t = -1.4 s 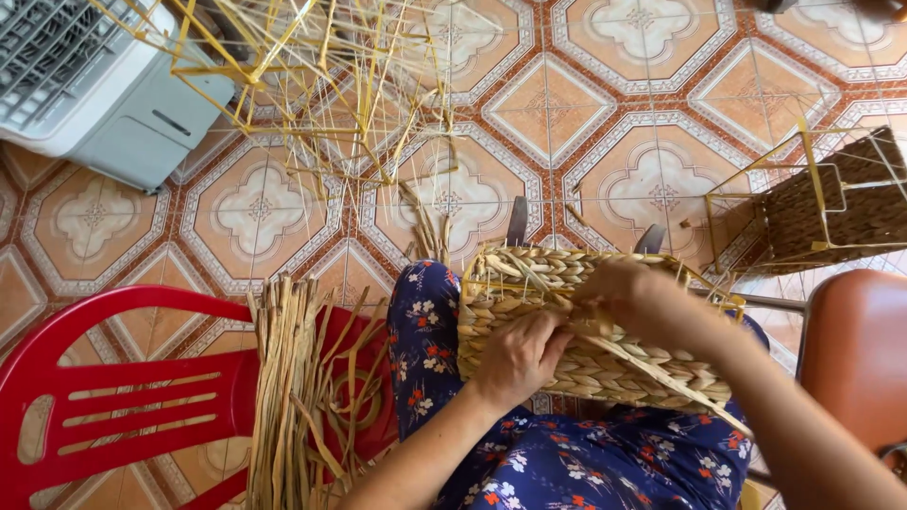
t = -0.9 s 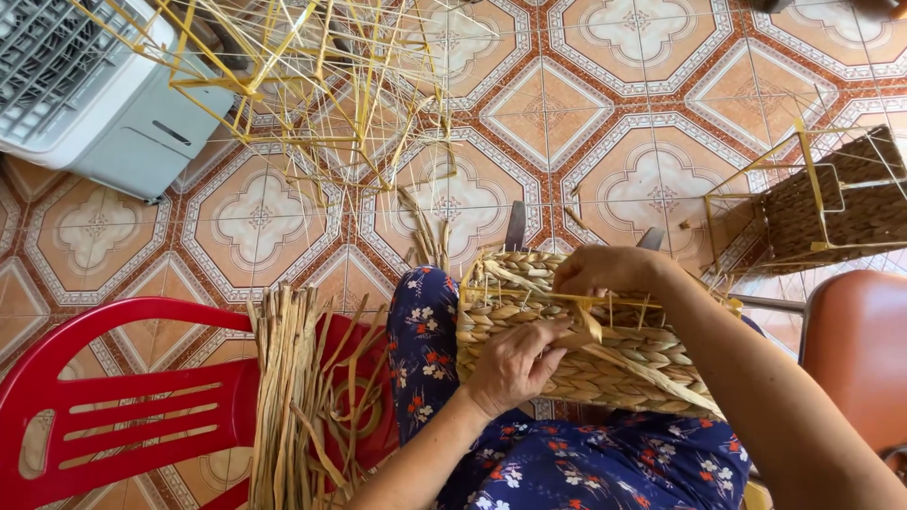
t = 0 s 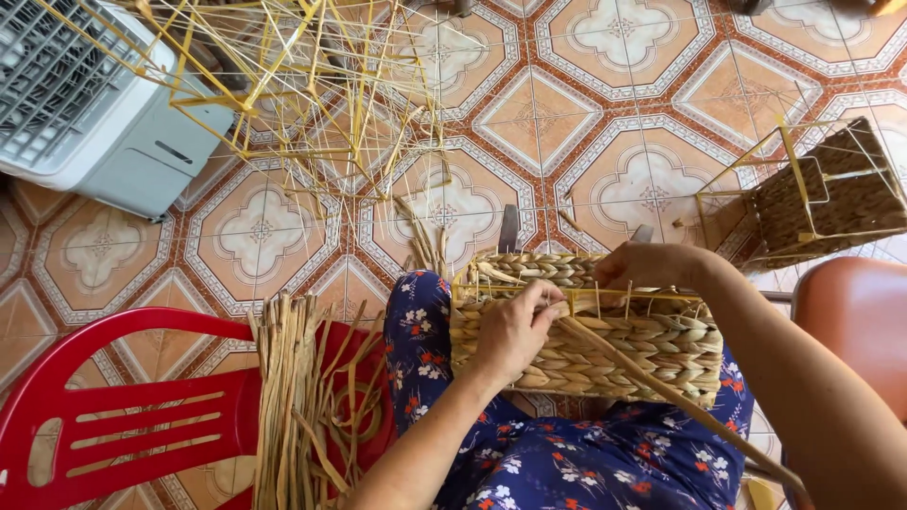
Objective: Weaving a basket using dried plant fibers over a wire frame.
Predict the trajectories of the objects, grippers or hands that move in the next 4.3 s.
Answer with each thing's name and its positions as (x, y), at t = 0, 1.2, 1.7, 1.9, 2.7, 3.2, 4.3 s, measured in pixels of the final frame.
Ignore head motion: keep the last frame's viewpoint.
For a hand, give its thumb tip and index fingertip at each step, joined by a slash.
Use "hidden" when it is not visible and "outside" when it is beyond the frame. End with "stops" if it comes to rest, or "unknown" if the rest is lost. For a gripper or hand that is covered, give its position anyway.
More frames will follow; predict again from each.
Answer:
dried plant fiber strand: (666, 390) (639, 380) (726, 397) (708, 359) (749, 262) (740, 333) (745, 320)
left hand: (557, 306)/(553, 296) (539, 300)/(541, 302) (633, 379)/(648, 347) (550, 328)/(560, 304) (588, 320)/(580, 307) (590, 304)/(598, 309) (613, 317)/(609, 315)
right hand: (603, 301)/(590, 299) (660, 342)/(641, 326) (632, 364)/(620, 350) (642, 348)/(620, 334) (620, 347)/(624, 315) (619, 345)/(628, 313) (648, 336)/(641, 306)

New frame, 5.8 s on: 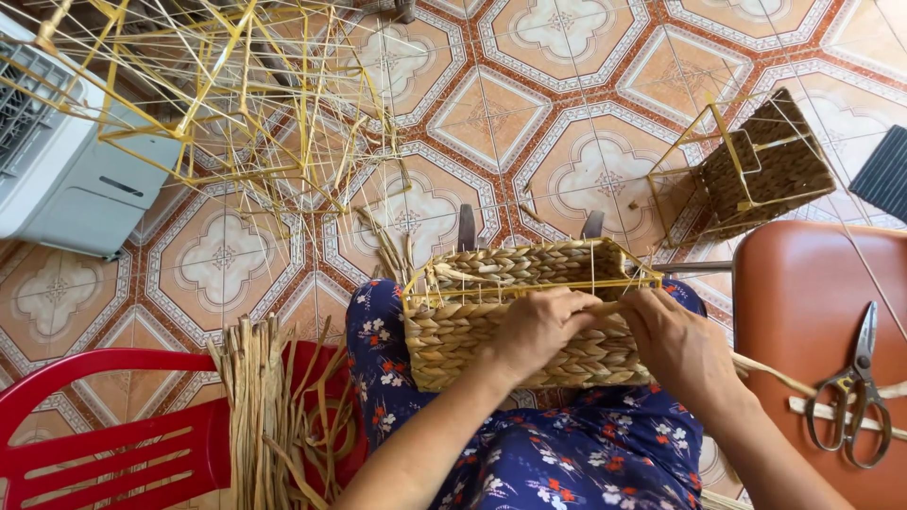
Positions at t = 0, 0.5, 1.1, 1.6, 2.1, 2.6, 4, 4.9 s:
dried plant fiber strand: (673, 329) (689, 342) (696, 295) (684, 295) (657, 318) (697, 323) (666, 305) (745, 282)
left hand: (595, 318)/(600, 306) (569, 306)/(583, 308) (573, 307)/(577, 299) (588, 299)/(589, 302) (597, 298)/(603, 297) (608, 318)/(613, 292) (608, 307)/(605, 284) (631, 295)/(629, 293)
right hand: (623, 317)/(627, 309) (603, 314)/(605, 306) (606, 315)/(602, 307) (616, 334)/(604, 327) (662, 329)/(679, 324) (644, 360)/(626, 343) (668, 341)/(676, 318) (650, 312)/(656, 293)

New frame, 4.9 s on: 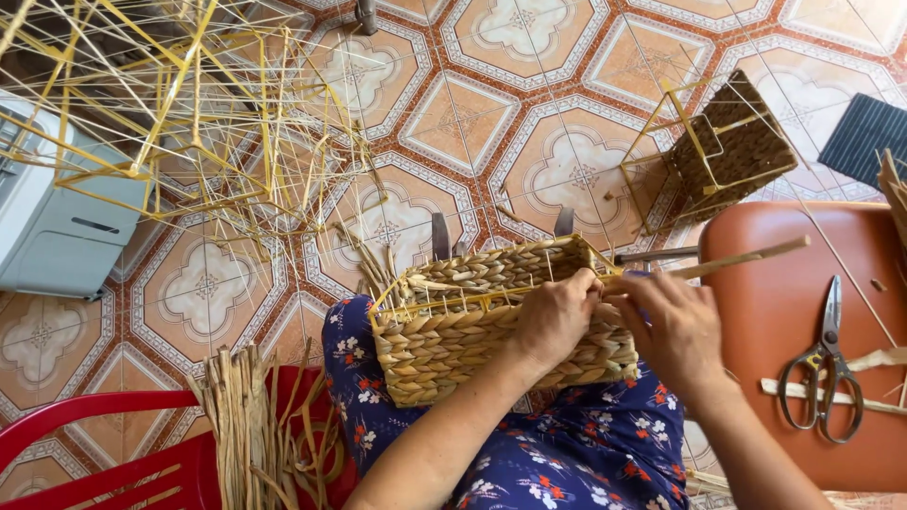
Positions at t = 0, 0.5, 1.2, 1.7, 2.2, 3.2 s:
dried plant fiber strand: (701, 268) (647, 302) (635, 320) (598, 286) (608, 292) (659, 289)
left hand: (595, 290)/(594, 289) (585, 287)/(589, 285) (625, 337)/(609, 322) (611, 324)/(606, 297) (616, 309)/(607, 298) (587, 336)/(611, 298)
right hand: (614, 306)/(618, 287) (645, 311)/(659, 294) (641, 310)/(638, 297) (620, 301)/(616, 287) (618, 287)/(606, 293) (696, 296)/(695, 288)

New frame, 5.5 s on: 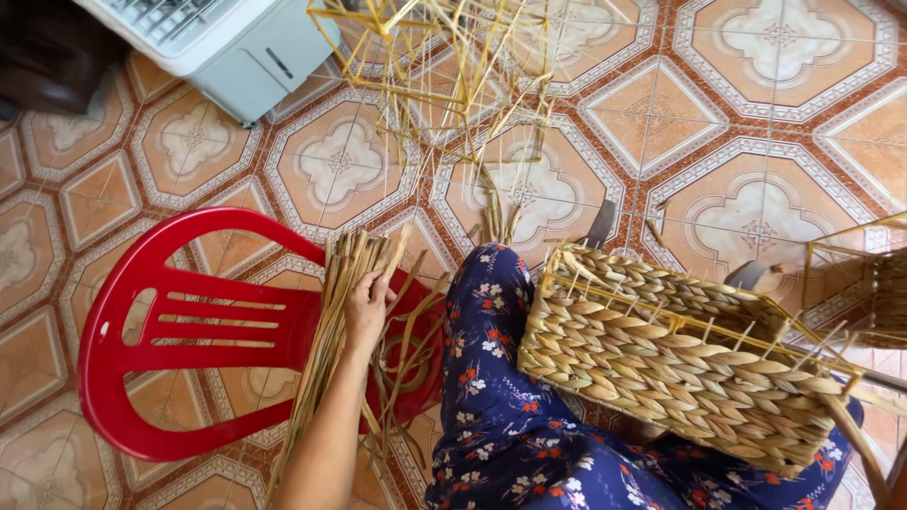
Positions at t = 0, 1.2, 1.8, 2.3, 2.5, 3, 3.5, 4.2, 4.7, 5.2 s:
woven basket on yellow wire frame: (680, 357) (657, 332) (650, 330) (654, 329) (657, 330) (655, 332) (661, 330) (745, 372) (652, 400) (680, 457)
dried plant fiber strand: (872, 377) outside (865, 356) (904, 341) outside outside hidden hidden hidden hidden
long dried plant fiber strand: (371, 305) outside outside outside outside outside outside outside outside outside
left hand: (387, 278)/(388, 275) (864, 368)/(837, 365) (842, 356)/(818, 367) (867, 349)/(829, 369) (874, 355)/(851, 366) (844, 357)/(842, 361) (899, 378)/(859, 383) (723, 323)/(704, 342) (558, 382)/(552, 364) (584, 459)/(581, 453)
right hand: (866, 434)/(860, 399) outside (853, 365)/(842, 356) (850, 361)/(851, 348) (863, 366)/(876, 360) outside (881, 360)/(886, 349) outside (739, 497)/(767, 447) outside

